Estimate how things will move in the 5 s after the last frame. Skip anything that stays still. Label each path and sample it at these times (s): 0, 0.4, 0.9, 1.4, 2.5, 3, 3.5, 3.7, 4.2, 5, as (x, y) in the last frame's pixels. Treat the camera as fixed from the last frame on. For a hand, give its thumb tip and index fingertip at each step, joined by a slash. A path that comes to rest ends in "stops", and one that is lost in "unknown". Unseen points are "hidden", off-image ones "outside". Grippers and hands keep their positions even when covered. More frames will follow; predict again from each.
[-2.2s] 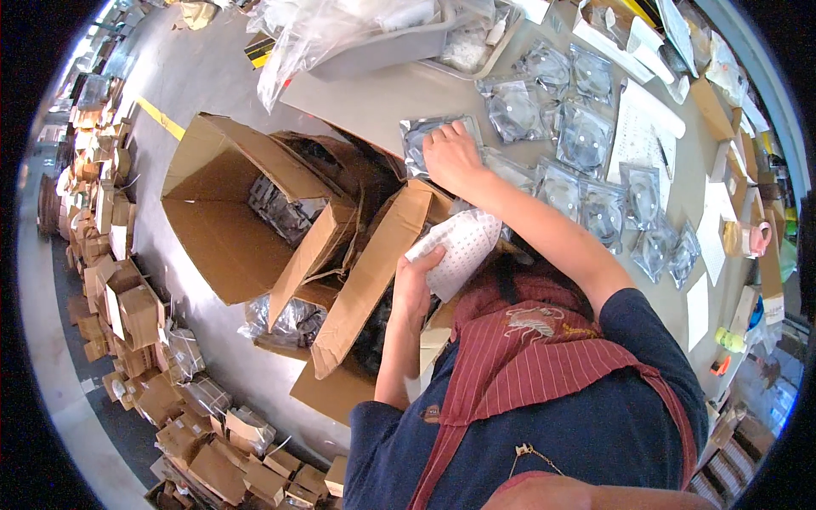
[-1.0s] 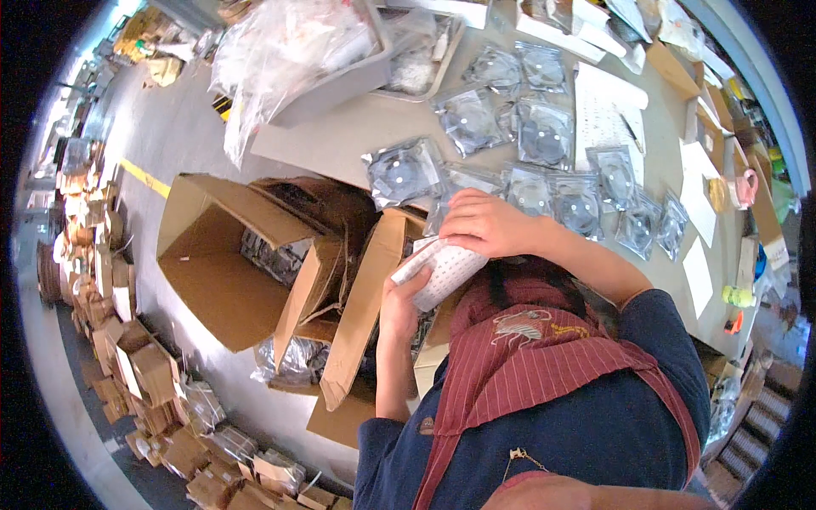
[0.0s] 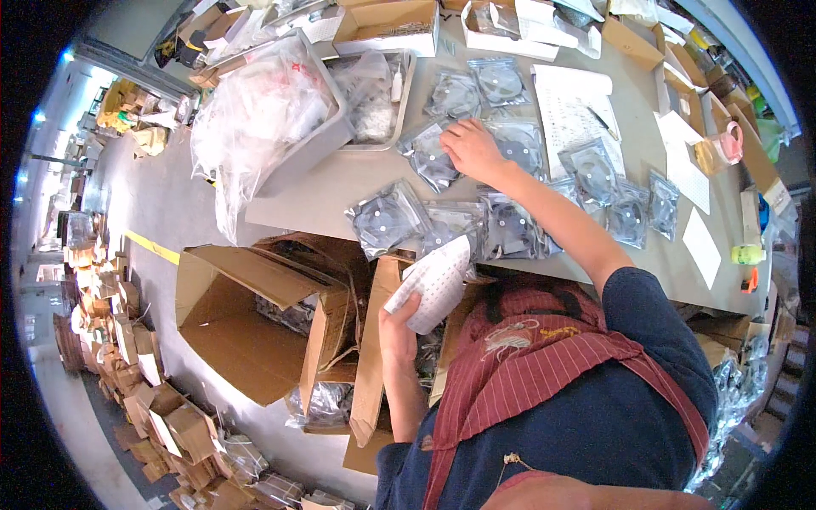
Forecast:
white sticker sheet: (433, 282) (434, 275) (444, 277) (457, 261) (460, 239) (452, 271) (511, 297) (546, 278) (641, 252) (680, 254)
silver plastic bag with round part: (518, 144) (518, 144) (518, 144) (518, 144) (527, 154) (564, 124) (576, 192) stops
left hand: (417, 295)/(417, 278) (414, 288)/(416, 271) (428, 282)/(427, 268) (434, 272)/(432, 257) (427, 250)/(422, 237) (420, 287)/(417, 272) (465, 306)/(458, 283) (505, 291)/(499, 268) (607, 254)/(602, 237) (652, 202)/(645, 203)
right hand: (449, 154)/(445, 149) (454, 201)/(448, 196) (456, 250)/(454, 243) (459, 229)/(456, 224) (522, 171)/(526, 126) (578, 117)/(574, 102) (583, 153)/(576, 142) (594, 208)/(580, 204) (649, 258)/(647, 238) (670, 252)/(666, 245)

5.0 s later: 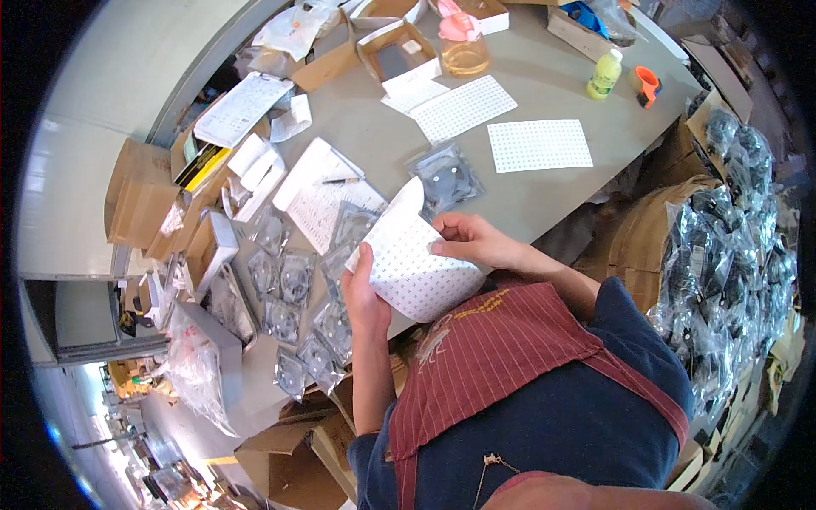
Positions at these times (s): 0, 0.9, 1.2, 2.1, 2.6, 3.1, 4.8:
white sticker sheet: (416, 261) (496, 95) (482, 92) stops
white sticker sheet: (357, 259) (337, 265) (334, 264) (343, 271) (350, 254) (351, 256) (331, 240)
white sticker sheet: (539, 145) (539, 145) (539, 145) (539, 145) (541, 147) (545, 158) (389, 208)
left hand: (362, 245)/(377, 236) (317, 289)/(317, 273) (318, 291)/(317, 274) (336, 299)/(327, 283) (344, 285)/(333, 268) (346, 283)/(333, 266) (357, 250)/(353, 234)
right hand: (435, 247)/(430, 242) (514, 96)/(511, 100) (497, 99)/(494, 103) (501, 149)/(491, 123) (528, 172)/(519, 122) (529, 172)/(528, 131) (431, 187)/(415, 183)

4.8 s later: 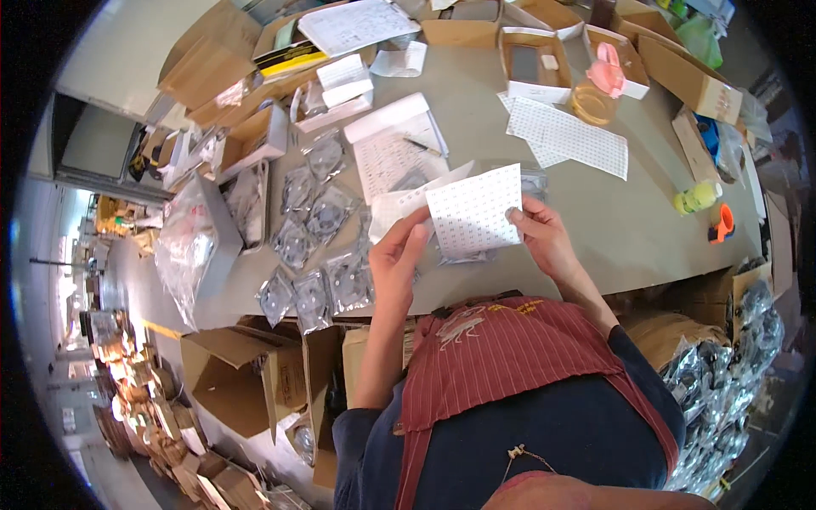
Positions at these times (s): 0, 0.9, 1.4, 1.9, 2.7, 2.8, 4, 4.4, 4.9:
white sticker sheet: (400, 207) (346, 196) hidden hidden hidden hidden hidden hidden hidden
white sticker sheet: (474, 210) (411, 222) (372, 240) (335, 289) (344, 304) (343, 307) (306, 272) (321, 278) (353, 287)
left hand: (421, 231)/(423, 212) (347, 212)/(354, 204) (390, 261)/(381, 242) (360, 301)/(352, 291) (335, 314)/(332, 303) (331, 316)/(330, 305) (320, 286)/(317, 270) (339, 287)/(335, 272) (362, 290)/(358, 277)
right hand: (517, 211)/(502, 197) (475, 275)/(456, 238) (402, 253)/(387, 243) (355, 293)/(348, 287) (330, 264)/(329, 260) (338, 218)/(339, 215) (306, 305)/(300, 301) (324, 316)/(316, 310) (355, 343)/(330, 332)

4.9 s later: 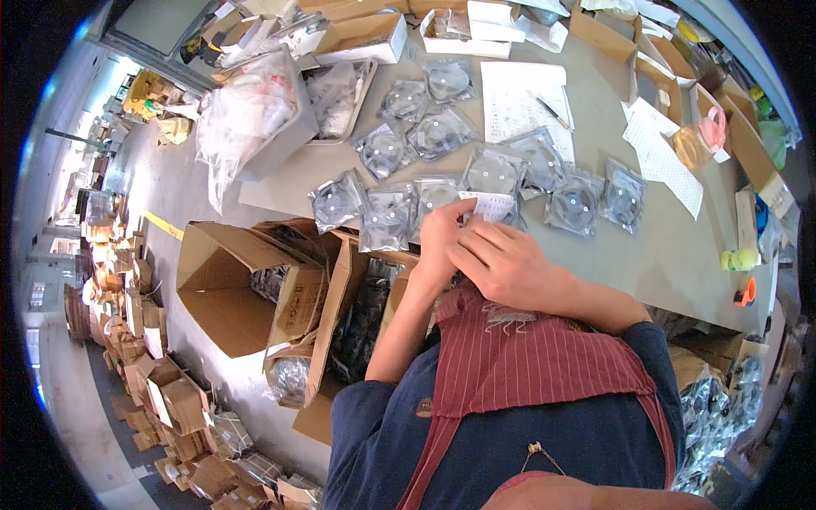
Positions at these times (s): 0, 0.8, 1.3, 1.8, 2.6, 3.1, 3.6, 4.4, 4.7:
white sticker sheet: hidden hidden hidden hidden hidden hidden (538, 192) (474, 209) (441, 215)
white sticker sheet: (488, 207) (520, 206) (526, 203) (517, 195) (505, 199) (508, 214) (510, 270) (495, 273) (472, 276)
left hand: (478, 217)/(473, 203) (504, 217)/(500, 200) (513, 212)/(504, 197) (511, 207)/(505, 194) (497, 208)/(493, 193) (490, 238)/(500, 225) (495, 253)/(500, 238) (490, 254)/(487, 240) (465, 255)/(461, 241)
right hand: (475, 268)/(458, 245) (511, 267)/(511, 245) (504, 264)/(508, 243) (531, 237)/(529, 213) (540, 223)/(545, 205) (546, 213)/(541, 207) (570, 160)/(562, 162) (507, 220)/(506, 208) (473, 217)/(470, 210)

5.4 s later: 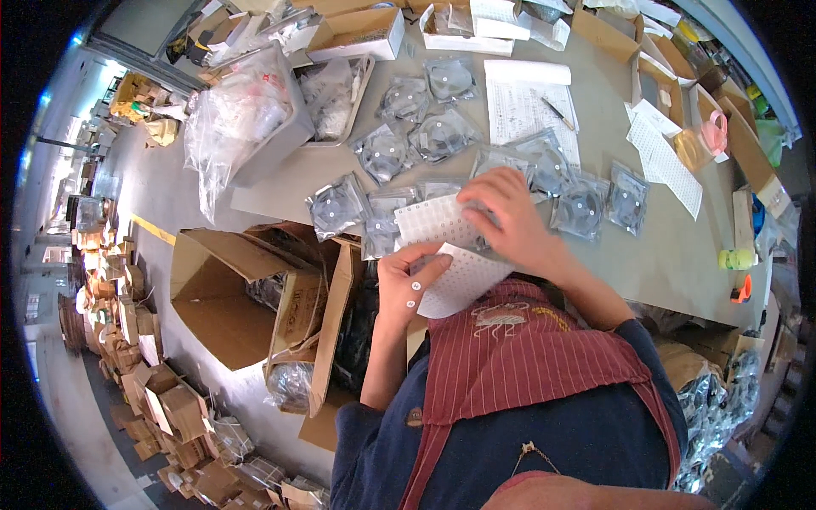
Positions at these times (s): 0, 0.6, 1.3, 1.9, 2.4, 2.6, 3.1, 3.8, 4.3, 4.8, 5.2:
white sticker sheet: (433, 221) (440, 208) (439, 211) (381, 217) (373, 202) (376, 198) (379, 195) (377, 195) (374, 204) (412, 207) (471, 200)
white sticker sheet: (459, 280) (455, 236) (424, 245) (403, 251) (399, 238) (401, 237) (393, 260) (396, 235) (391, 236) (439, 249) (460, 280)
left hand: (446, 262)/(444, 247) (445, 242)/(445, 231) (447, 252)/(445, 236) (396, 244)/(390, 237) (386, 224)/(381, 220) (386, 217)/(382, 213) (387, 213)/(383, 209) (379, 215)/(379, 213) (368, 229)/(369, 227) (401, 253)/(400, 241) (426, 282)/(428, 269)
right hand: (475, 210)/(472, 201) (480, 251)/(476, 243) (451, 272)/(454, 262) (411, 234)/(414, 225) (465, 128)/(472, 123) (419, 165)/(422, 155) (387, 240)/(374, 232) (450, 95)/(453, 93) (462, 88)/(473, 86) (442, 203)/(428, 206) (502, 156)/(483, 161)

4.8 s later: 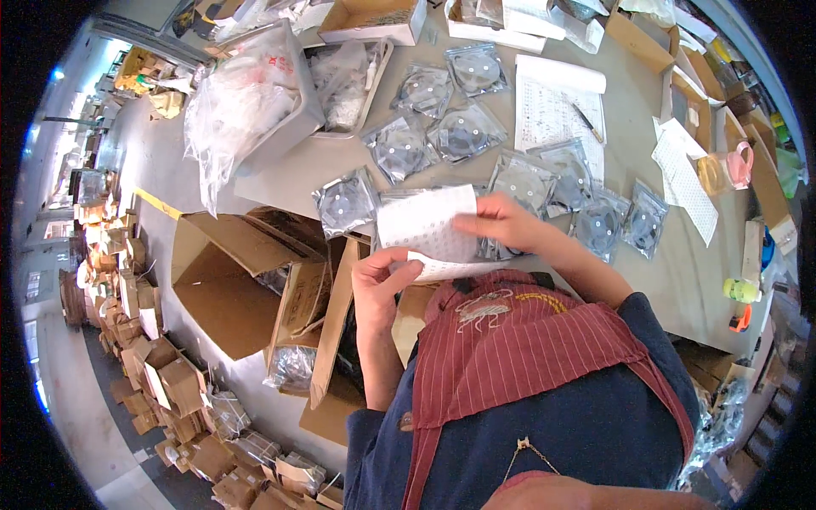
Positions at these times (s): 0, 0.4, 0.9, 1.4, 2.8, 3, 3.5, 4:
white sticker sheet: (695, 204) (695, 204) (695, 204) (695, 204) (702, 225) (700, 223) (707, 201) (691, 214)
white sticker sheet: (427, 221) (491, 220) (529, 245) (551, 255) (523, 224) (521, 225) (520, 225) (537, 230)
white sticker sheet: (453, 268) (472, 301) (513, 310) (545, 307) (526, 271) (525, 270) (526, 276) (536, 283)
white sticker sheet: (671, 161) (671, 161) (671, 161) (671, 161) (667, 194) (666, 191) (661, 183) (661, 183)
left hand: (413, 269)/(412, 256) (437, 301)/(440, 288) (484, 300)/(490, 285) (524, 291)/(525, 278) (510, 264)/(507, 251) (507, 267)/(504, 254) (508, 271)/(505, 259) (526, 278)/(518, 266)
right hand: (460, 221)/(443, 219) (527, 176)/(506, 176) (559, 227)/(538, 226) (580, 248)/(558, 247) (657, 220)/(680, 221) (657, 217)/(680, 215) (705, 226)/(704, 224) (673, 210)/(674, 204)

